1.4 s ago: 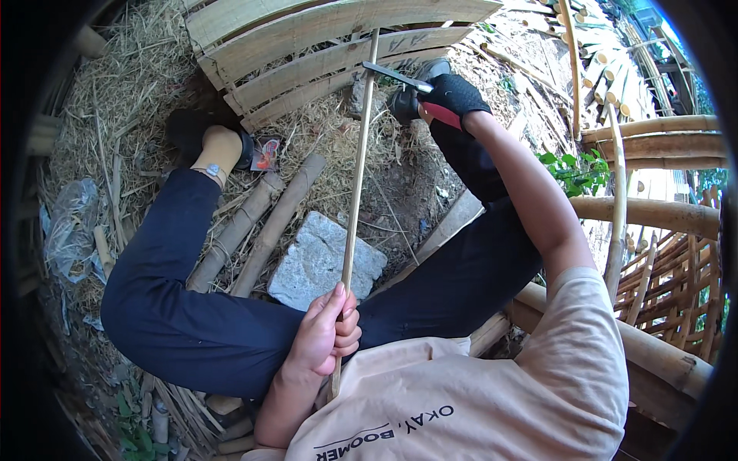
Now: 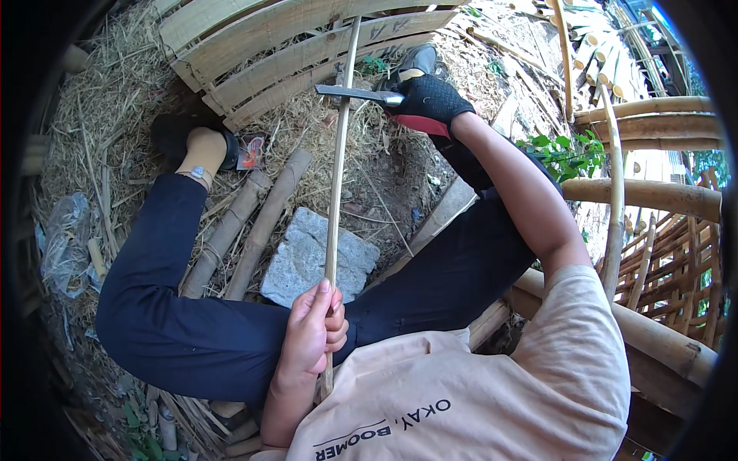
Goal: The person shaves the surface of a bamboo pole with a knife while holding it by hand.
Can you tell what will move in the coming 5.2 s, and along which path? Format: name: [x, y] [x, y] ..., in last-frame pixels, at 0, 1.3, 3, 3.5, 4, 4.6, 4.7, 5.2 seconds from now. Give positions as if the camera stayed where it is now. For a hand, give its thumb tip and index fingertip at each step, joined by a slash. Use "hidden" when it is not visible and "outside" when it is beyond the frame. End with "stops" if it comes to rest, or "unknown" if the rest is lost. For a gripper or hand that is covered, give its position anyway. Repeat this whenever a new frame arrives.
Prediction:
flat-bladed steel knife: [376, 97] [372, 116] [380, 105] [384, 80] [350, 151] [402, 63] [397, 73] [356, 181]
right hand: [388, 111]/[395, 104] [390, 124]/[397, 120] [396, 120]/[403, 115] [402, 97]/[405, 92] [378, 152]/[387, 137] [420, 80]/[425, 75] [415, 92]/[422, 81] [379, 183]/[384, 173]

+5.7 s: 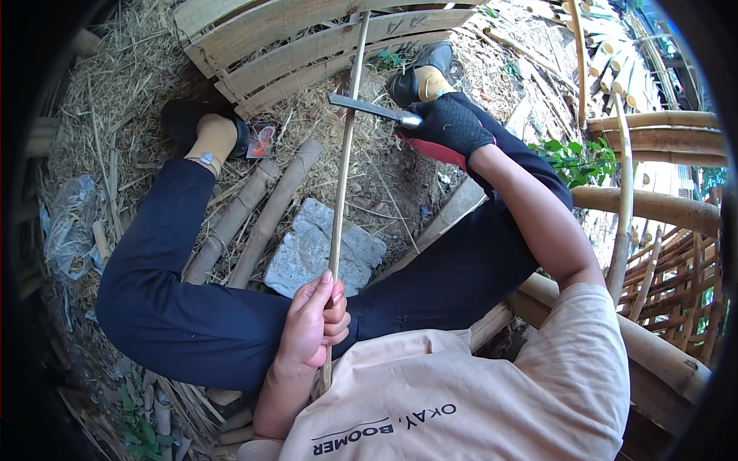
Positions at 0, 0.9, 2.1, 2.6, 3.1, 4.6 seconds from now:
flat-bladed steel knife: [392, 114] [399, 104] [400, 106] [365, 180] [377, 148] [356, 205]
right hand: [400, 135]/[412, 128] [417, 121]/[423, 115] [419, 117]/[423, 113] [379, 191]/[393, 175] [411, 155]/[411, 149] [385, 204]/[389, 193]

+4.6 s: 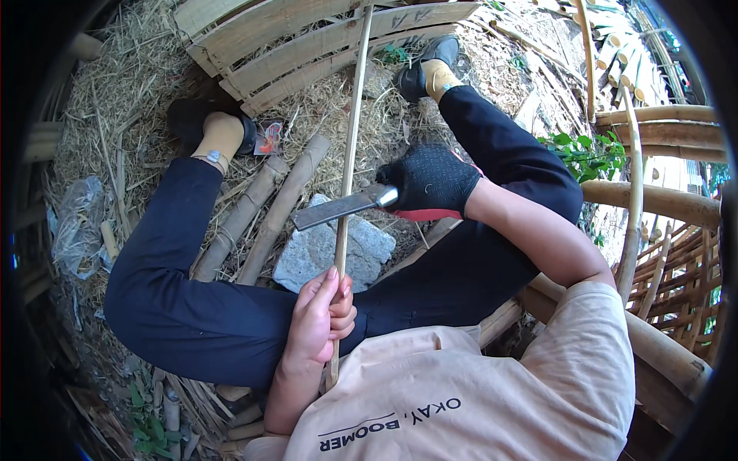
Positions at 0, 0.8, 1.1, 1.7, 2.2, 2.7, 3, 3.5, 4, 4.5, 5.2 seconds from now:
flat-bladed steel knife: [364, 201] [407, 105] [361, 198] [401, 103] [367, 186] [392, 113] [364, 180] [400, 85] [364, 136] [386, 72] [405, 73]
right hand: [393, 199]/[397, 187] [426, 119]/[430, 110] [389, 197]/[392, 183] [418, 117]/[425, 112] [396, 183]/[396, 170] [416, 125]/[419, 119] [397, 171]/[397, 160] [417, 104]/[426, 95] [398, 128]/[398, 119] [408, 95]/[410, 80] [431, 99]/[433, 74]

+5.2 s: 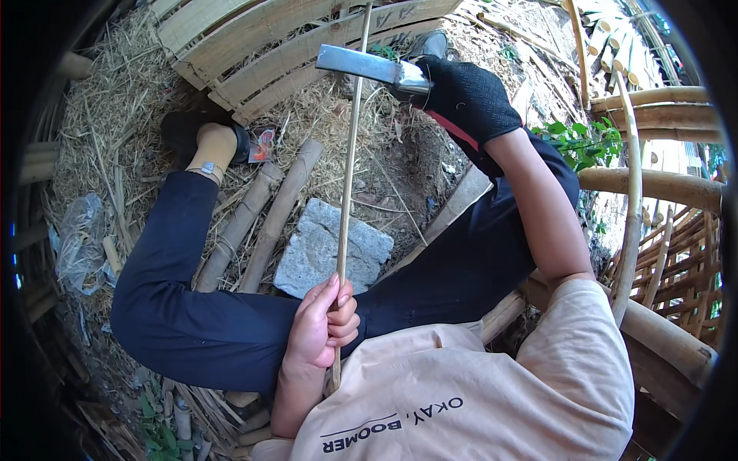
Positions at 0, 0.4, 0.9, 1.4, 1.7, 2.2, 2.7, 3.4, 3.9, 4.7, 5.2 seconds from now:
flat-bladed steel knife: [392, 73] [421, 53] [426, 45] [351, 210] [355, 195] [355, 180] [365, 217] [376, 151] [367, 210] [362, 199] [367, 167]
right hand: [419, 97]/[421, 72] [429, 88]/[445, 58] [441, 78]/[452, 49] [382, 213]/[392, 191] [394, 196]/[397, 190] [383, 196]/[386, 167] [404, 212]/[402, 200] [410, 151]/[411, 143] [400, 186]/[395, 178] [393, 197]/[394, 183] [404, 162]/[401, 155]

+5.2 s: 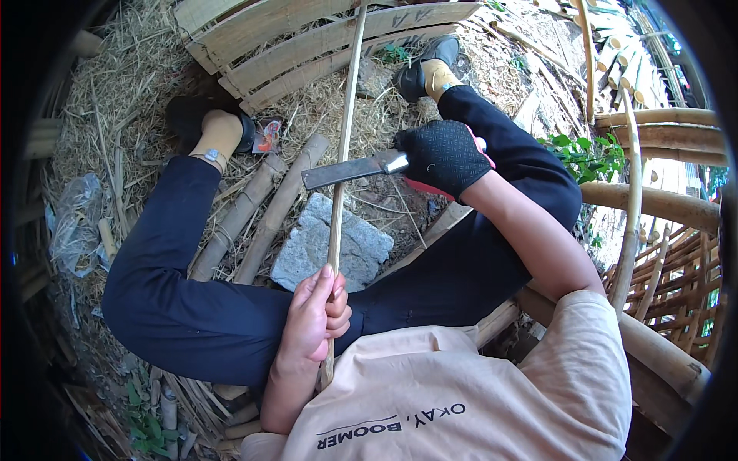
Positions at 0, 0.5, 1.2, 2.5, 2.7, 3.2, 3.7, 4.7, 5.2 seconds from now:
flat-bladed steel knife: [374, 165] [391, 138] [381, 154] [415, 94] [377, 151] [374, 156] [416, 99] [413, 94] [376, 155]
right hand: [411, 163]/[408, 155] [417, 147]/[423, 141] [415, 153]/[415, 147] [436, 106]/[440, 103] [394, 163]/[400, 148] [405, 160]/[409, 154] [433, 111]/[436, 105] [434, 109]/[441, 106] [404, 156]/[408, 149]

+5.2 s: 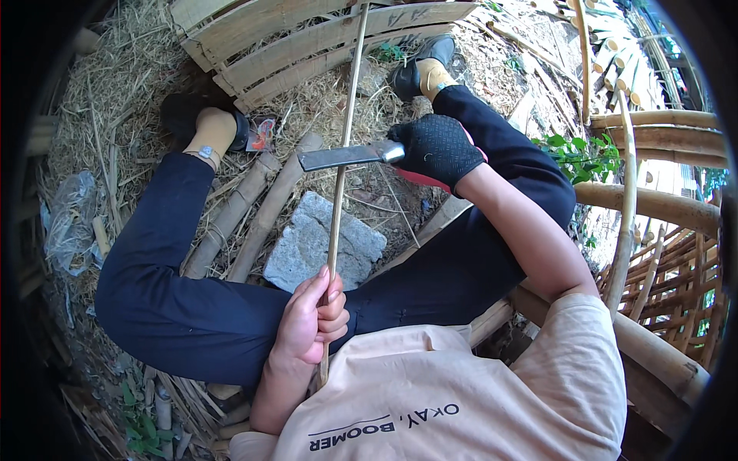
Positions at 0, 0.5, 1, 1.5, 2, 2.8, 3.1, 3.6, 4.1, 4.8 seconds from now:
flat-bladed steel knife: [369, 153] [419, 76] [372, 144] [415, 81] [369, 160] [370, 162] [368, 156] [383, 141] [370, 142] [366, 180]
right hand: [397, 154]/[401, 147] [436, 94]/[442, 92] [396, 148]/[401, 143] [434, 98]/[439, 95] [400, 161]/[404, 154] [389, 170]/[393, 158] [397, 149]/[400, 144] [395, 152]/[404, 141] [403, 144]/[405, 140] [392, 181]/[393, 170]

